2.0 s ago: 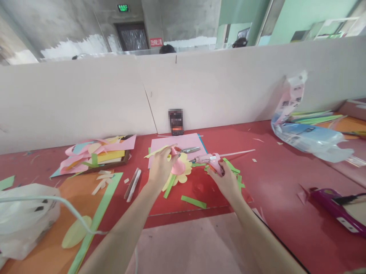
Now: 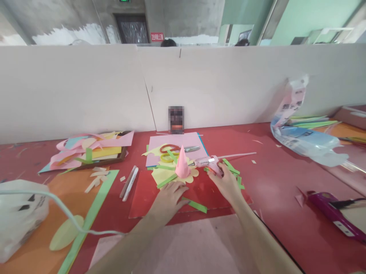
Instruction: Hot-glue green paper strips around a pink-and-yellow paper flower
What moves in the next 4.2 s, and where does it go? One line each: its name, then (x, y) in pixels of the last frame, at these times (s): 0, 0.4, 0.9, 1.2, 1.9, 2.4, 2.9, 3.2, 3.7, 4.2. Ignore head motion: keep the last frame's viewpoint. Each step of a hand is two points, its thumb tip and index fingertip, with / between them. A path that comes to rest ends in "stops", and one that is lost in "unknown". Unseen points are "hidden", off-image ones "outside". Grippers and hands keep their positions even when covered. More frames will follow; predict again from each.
green paper strip: (196, 205) (194, 204) (193, 204) (194, 205) (192, 203) (191, 203) (191, 203) (186, 192) (182, 188) (182, 188)
left hand: (189, 201)/(190, 189) (189, 207)/(190, 197) (189, 205)/(189, 199) (189, 205)/(187, 202) (187, 201)/(189, 200) (187, 198)/(188, 195) (187, 201)/(183, 202) (181, 192)/(183, 191) (168, 180)/(170, 178) (168, 185)/(171, 177)

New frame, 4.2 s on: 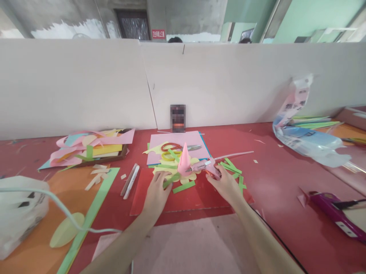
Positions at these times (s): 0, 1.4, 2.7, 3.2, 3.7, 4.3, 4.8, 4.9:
left hand: (170, 183)/(172, 175) (170, 183)/(172, 177) (172, 181)/(177, 172) (171, 183)/(177, 175) (180, 188)/(181, 182) (182, 191)/(181, 191) (179, 187)/(179, 189) (180, 187)/(180, 188)

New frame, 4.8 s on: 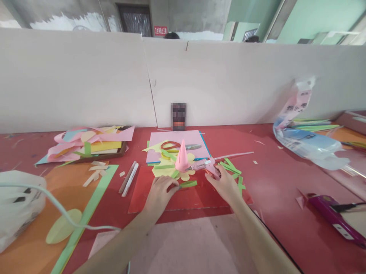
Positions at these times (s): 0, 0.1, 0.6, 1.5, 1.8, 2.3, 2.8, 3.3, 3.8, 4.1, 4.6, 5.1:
green paper strip: (187, 185) (187, 184) (186, 184) (184, 173) (185, 181) (182, 185) (191, 188) hidden hidden hidden hidden hidden
left hand: (178, 186)/(178, 188) (179, 185)/(179, 187) (176, 184)/(180, 183) (170, 180)/(175, 174) (170, 180)/(176, 175) (166, 178)/(173, 173) (190, 187)/(192, 185) (183, 192)/(187, 196) (184, 195)/(185, 199) (183, 194)/(185, 197) (182, 192)/(184, 194) (181, 192)/(184, 192)

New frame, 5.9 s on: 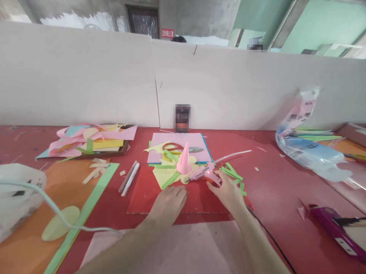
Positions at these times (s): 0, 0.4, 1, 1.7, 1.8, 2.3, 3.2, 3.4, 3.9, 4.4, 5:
pink hot glue gun: (208, 170) (215, 166) (222, 167) stops
left hand: (184, 195)/(185, 197) (188, 195)/(190, 196) (186, 193)/(190, 193) (185, 193)/(188, 193) (185, 192)/(188, 194) (177, 181)/(179, 181) (182, 178)/(184, 177) (183, 177)/(184, 174) (183, 183)/(183, 179) stops
right hand: (209, 182)/(212, 175) (213, 176)/(218, 172) (213, 175)/(211, 175) (194, 191)/(193, 193) (194, 190)/(193, 194) (196, 190)/(194, 194) (191, 194)/(191, 196) (191, 193)/(192, 195) (192, 192)/(192, 195) (193, 190)/(191, 193) (193, 189)/(190, 194)

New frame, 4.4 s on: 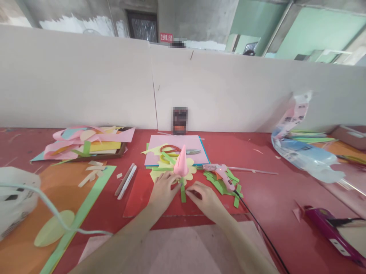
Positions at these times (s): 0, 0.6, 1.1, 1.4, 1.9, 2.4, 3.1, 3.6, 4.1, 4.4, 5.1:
left hand: (180, 184)/(181, 181) (180, 186)/(181, 179) (180, 186)/(183, 182) (180, 185)/(183, 179) (180, 185)/(183, 179) (180, 185)/(180, 182) (180, 185)/(183, 179) (181, 185)/(183, 185) (180, 185)/(178, 181) (177, 173)/(177, 171) (184, 150)/(186, 149)

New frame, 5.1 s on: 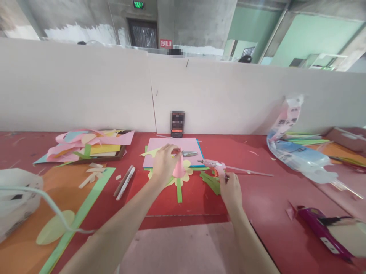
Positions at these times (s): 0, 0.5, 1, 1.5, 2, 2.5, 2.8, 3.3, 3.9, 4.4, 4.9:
pink hot glue gun: (218, 167) (220, 167) (218, 167) (219, 168) (218, 168) (219, 168) (218, 168) (217, 169) (217, 169) (213, 170) (210, 170)
green paper strip: (179, 191) hidden hidden hidden hidden (163, 184) stops
small bunch of green paper strips: hidden hidden hidden hidden hidden (212, 181) (205, 178) (206, 184) (204, 189) (184, 190) (186, 191)
left hand: (180, 152)/(181, 151) (179, 148)/(181, 148) (179, 155)/(181, 154) (178, 152)/(180, 152) (179, 153)/(181, 152) (210, 188)/(212, 179) (212, 200)/(211, 185) (202, 186)/(203, 182) (201, 190)/(203, 187) (183, 189)/(181, 192) (183, 190)/(183, 196)
right hand: (223, 172)/(222, 176) (223, 171)/(223, 176) (222, 171)/(223, 177) (222, 172)/(223, 177) (222, 173)/(222, 177) (222, 172)/(222, 176) (222, 172)/(222, 176) (221, 173)/(221, 175) (220, 173)/(220, 175) (215, 172)/(218, 173) (188, 186)/(191, 190)

